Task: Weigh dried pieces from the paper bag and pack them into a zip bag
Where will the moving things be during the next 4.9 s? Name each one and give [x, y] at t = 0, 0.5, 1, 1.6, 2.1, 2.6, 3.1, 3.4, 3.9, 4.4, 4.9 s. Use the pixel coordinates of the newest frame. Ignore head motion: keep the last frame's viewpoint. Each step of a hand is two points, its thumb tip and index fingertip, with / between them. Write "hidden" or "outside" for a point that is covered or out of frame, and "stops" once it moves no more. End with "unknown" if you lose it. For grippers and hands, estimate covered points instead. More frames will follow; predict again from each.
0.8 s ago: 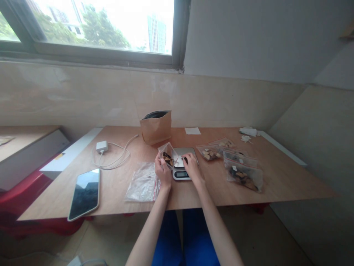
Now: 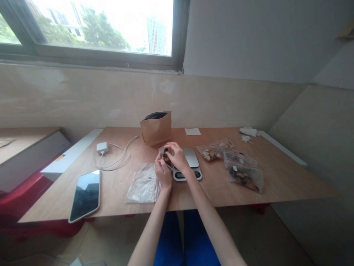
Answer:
clear zip bag of dried pieces: [166, 158] [165, 157] [176, 167] [186, 178] [186, 184] stops
left hand: [161, 160]/[162, 155] [157, 161]/[161, 160] [164, 172]/[164, 167] [171, 169]/[174, 169] [170, 173]/[173, 173] [169, 173]/[172, 175] [169, 173]/[172, 176] [171, 174]/[172, 175] [172, 174]/[172, 175] [171, 174]/[173, 174] [174, 175]/[175, 174]
right hand: [168, 151]/[164, 148] [171, 168]/[176, 156] [185, 163]/[180, 161] [203, 169]/[194, 166] [205, 172]/[200, 171] [206, 173]/[201, 172] [205, 173]/[200, 172] [199, 173]/[197, 172] [201, 173]/[199, 172] [201, 173]/[198, 172] [198, 174]/[194, 172]

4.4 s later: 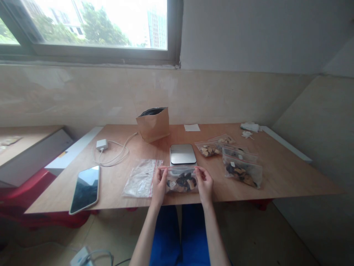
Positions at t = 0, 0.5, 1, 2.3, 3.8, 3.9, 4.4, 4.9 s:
left hand: [167, 169]/[169, 169] [170, 170]/[171, 169] [170, 171]/[170, 170] [172, 172]/[172, 172] [175, 173]/[176, 175] [177, 175]/[178, 175] stops
right hand: [197, 169]/[195, 168] [193, 169]/[191, 168] [194, 170]/[192, 170] [191, 172]/[190, 172] [188, 173]/[187, 173] [187, 174]/[186, 173] [185, 175]/[184, 177] [184, 175]/[183, 175]

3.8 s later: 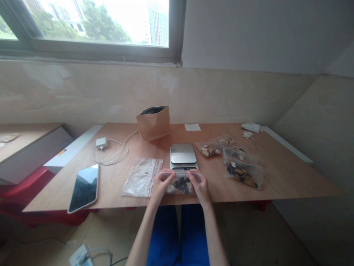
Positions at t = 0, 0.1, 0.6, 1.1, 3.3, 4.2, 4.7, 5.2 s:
clear zip bag of dried pieces: [180, 183] [180, 182] [181, 183] [181, 183] [181, 181] [210, 162] [213, 162] [213, 162]
left hand: [176, 173]/[176, 174] [177, 175]/[178, 175] [177, 175]/[178, 177] [178, 175]/[180, 176] [157, 168]/[173, 171] [160, 158]/[164, 155] [143, 101]/[142, 97] [146, 110]/[145, 102]
right hand: [188, 173]/[187, 173] [187, 173]/[186, 173] [185, 175]/[184, 177] [184, 175]/[183, 175] [206, 165]/[194, 171] [214, 160]/[212, 155] [232, 171]/[235, 162] [240, 173]/[239, 164]

